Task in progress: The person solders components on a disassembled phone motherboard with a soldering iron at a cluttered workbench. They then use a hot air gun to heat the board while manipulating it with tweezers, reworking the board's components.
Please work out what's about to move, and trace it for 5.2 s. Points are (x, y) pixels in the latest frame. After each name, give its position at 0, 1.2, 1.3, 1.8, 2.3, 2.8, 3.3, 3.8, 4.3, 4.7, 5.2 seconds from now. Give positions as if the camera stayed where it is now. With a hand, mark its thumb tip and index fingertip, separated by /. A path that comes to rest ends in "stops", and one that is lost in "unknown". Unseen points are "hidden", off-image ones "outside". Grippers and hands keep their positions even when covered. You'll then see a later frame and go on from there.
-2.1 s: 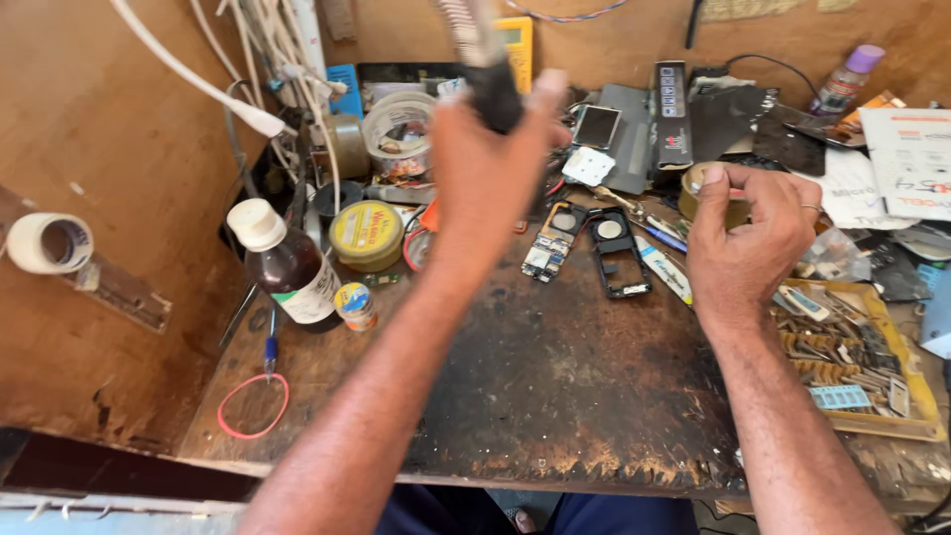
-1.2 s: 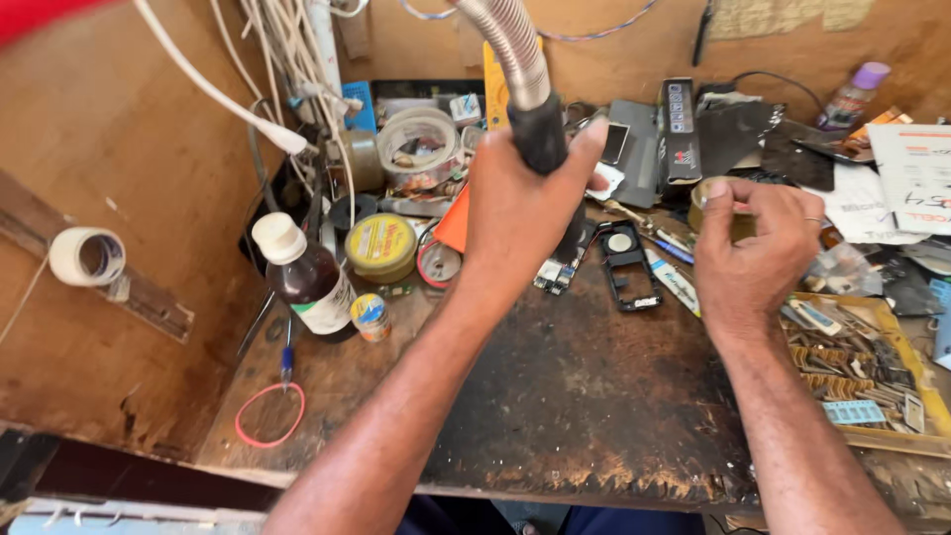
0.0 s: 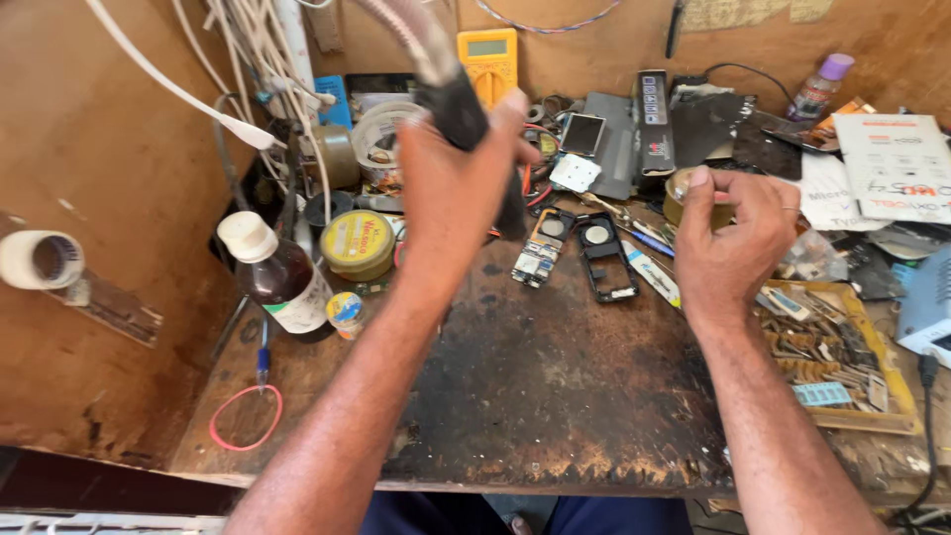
hot air gun with red hose: (459, 114) (509, 130) (468, 116) (509, 141) (464, 118) (479, 134) (467, 122) (501, 132) (445, 122) (487, 136) (475, 137)
left hand: (538, 114)/(535, 144) (547, 117)/(542, 147) (533, 118)/(534, 143) (557, 127)/(545, 157) (535, 109)/(534, 141) (533, 117)/(527, 138) (539, 127)/(534, 158) (548, 107)/(544, 139) (515, 108)/(522, 142) (542, 130)/(541, 160) (539, 120)/(535, 149)
right hand: (701, 182)/(701, 197) (695, 181)/(698, 197) (699, 180)/(700, 197) (696, 182)/(698, 199) (699, 180)/(695, 195) (690, 179)/(695, 193) (697, 173)/(703, 186) (698, 179)/(699, 192) (711, 206)/(706, 233) (695, 198)/(741, 177) (686, 189)/(698, 196)

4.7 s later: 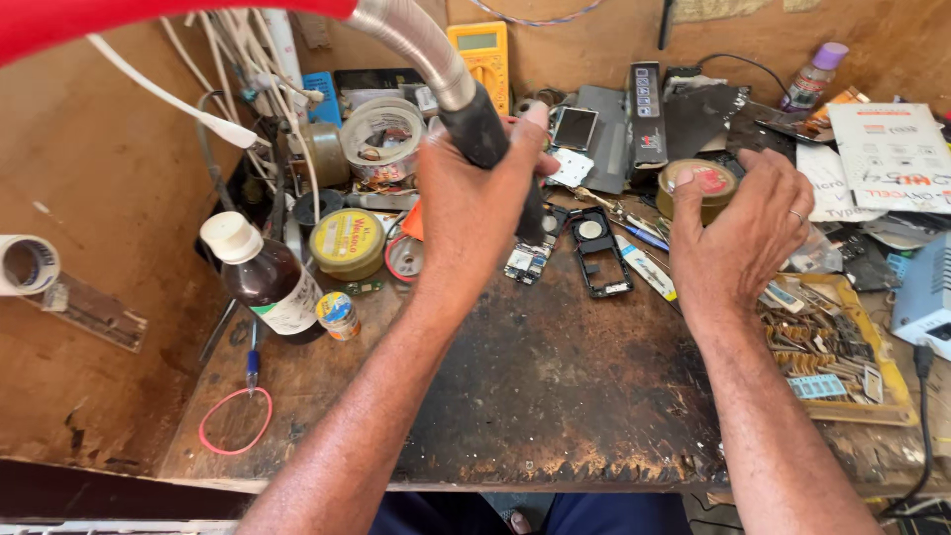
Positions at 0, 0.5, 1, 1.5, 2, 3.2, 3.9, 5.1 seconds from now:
hot air gun with red hose: (478, 131) (466, 132) (480, 134) (431, 113) (500, 139) (424, 139) (367, 135) (365, 155)
white and green toothbrush: (780, 296) (780, 296) (780, 296) (780, 296) (780, 296) (780, 296) (720, 255) (897, 328)
left hand: (534, 124)/(534, 154) (531, 114)/(527, 144) (530, 113)/(530, 152) (512, 107)/(516, 136) (539, 114)/(534, 153) (498, 108)/(495, 150) (445, 101)/(434, 143) (442, 123)/(429, 167)
right hand: (690, 191)/(735, 169) (681, 182)/(693, 189) (692, 182)/(700, 193) (699, 184)/(705, 195) (699, 190)/(702, 195) (784, 233)/(785, 233) (729, 290)/(760, 289) (720, 287)/(736, 283)

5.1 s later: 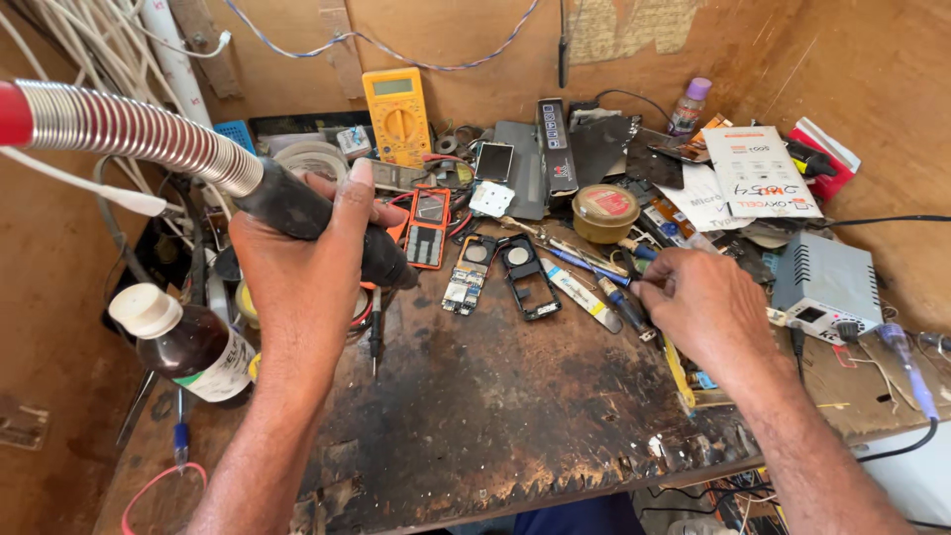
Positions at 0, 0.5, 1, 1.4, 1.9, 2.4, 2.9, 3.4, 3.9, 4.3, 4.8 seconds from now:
hot air gun with red hose: (290, 205) (311, 213) (335, 209) (325, 214) (317, 222) (358, 210) (386, 174) (388, 171) (393, 165) (399, 172) (403, 166)
black tweezers: hidden hidden (634, 191) (644, 202) (556, 242) (561, 232) (557, 253) (539, 264) (549, 258) (552, 255) (564, 250)
white and green toothbrush: (773, 315) (745, 304) (715, 293) stops
left hand: (365, 169)/(357, 211) (377, 175)/(378, 216) (394, 172)/(397, 220) (387, 178)/(391, 221) (382, 183)/(381, 228) (416, 176)/(418, 216) (441, 147)/(452, 188) (444, 150)/(452, 188) (447, 144)/(455, 179) (452, 152)/(457, 179) (448, 143)/(458, 177)
right hand: (638, 292)/(651, 286) (643, 272)/(658, 266) (620, 202)/(628, 180) (610, 220)/(617, 218) (521, 292)/(575, 266) (568, 192)/(546, 216) (529, 252)/(532, 243) (516, 270)/(518, 260) (523, 262)/(525, 257) (526, 261)/(528, 250) (534, 255)/(539, 247)

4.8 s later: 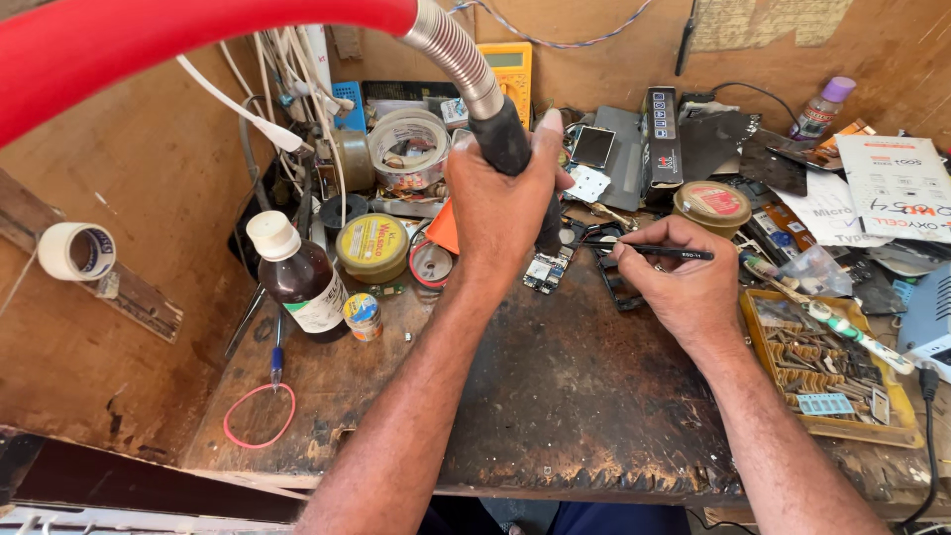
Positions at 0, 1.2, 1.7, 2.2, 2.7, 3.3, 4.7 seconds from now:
hot air gun with red hose: (502, 140) (483, 139) (479, 144) (470, 129) (484, 142) (462, 130) (479, 130)
black tweezers: (651, 250) (633, 258) (643, 248) (648, 250) (653, 251) (655, 249) (661, 250)
left hand: (553, 121)/(556, 158) (533, 120)/(540, 149) (526, 118)/(532, 157) (525, 114)/(534, 148) (536, 123)/(540, 161) (522, 121)/(526, 147) (532, 118)/(538, 153)

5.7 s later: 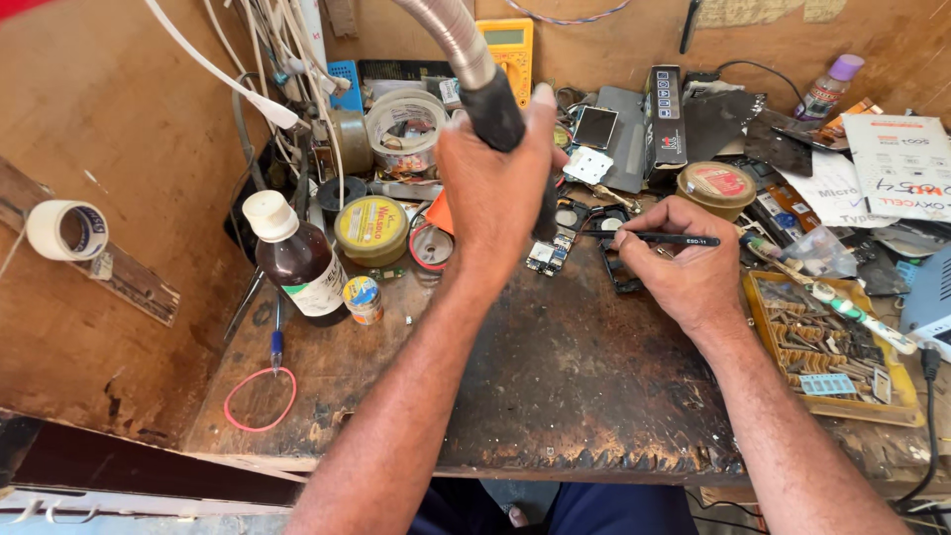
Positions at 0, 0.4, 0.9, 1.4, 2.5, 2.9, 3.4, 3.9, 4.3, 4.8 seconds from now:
hot air gun with red hose: (493, 113) (477, 128) (471, 134) (477, 131) (477, 132) (473, 135) (485, 139) (486, 137) (498, 132) (491, 130)
black tweezers: (654, 238) (642, 246) (686, 236) (643, 248) (676, 241) (669, 240) (642, 250) stops
left hand: (537, 100)/(543, 137) (528, 109)/(535, 139) (524, 114)/(533, 140) (529, 111)/(537, 140) (528, 112)/(535, 140) (525, 113)/(532, 141) (535, 117)/(545, 145) (539, 116)/(546, 142) (554, 115)/(556, 138) (544, 108)/(552, 141)
right hand: (621, 238)/(629, 235) (612, 251)/(620, 251) (632, 243)/(640, 241) (619, 250)/(626, 244) (638, 244)/(645, 242) (630, 241)/(637, 237) (613, 254)/(620, 249) (611, 256)/(615, 249) (614, 253)/(620, 248) (618, 251)/(626, 245)

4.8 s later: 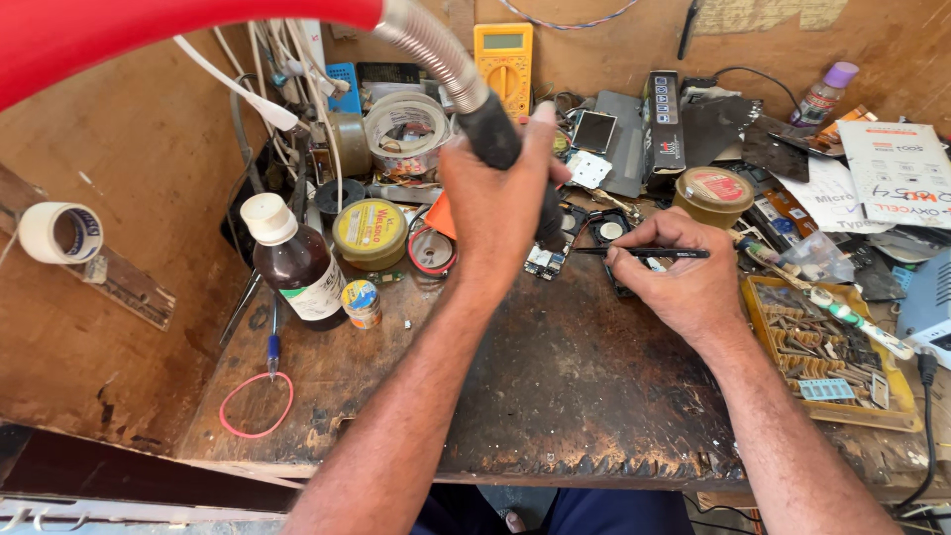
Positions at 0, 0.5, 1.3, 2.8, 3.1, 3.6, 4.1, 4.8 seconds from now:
hot air gun with red hose: (490, 134) (488, 136) (480, 139) (489, 142) (476, 132) (501, 128) (460, 129) (466, 124)
black tweezers: (643, 253) (640, 253) (632, 255) (677, 244) (676, 240) (658, 242) stops
right hand: (616, 255)/(623, 250) (612, 257)/(620, 253) (606, 260)/(611, 252) (634, 243)/(641, 241) (641, 236)/(652, 234) (626, 240)/(634, 231) (622, 248)/(629, 242) (627, 244)/(634, 236)

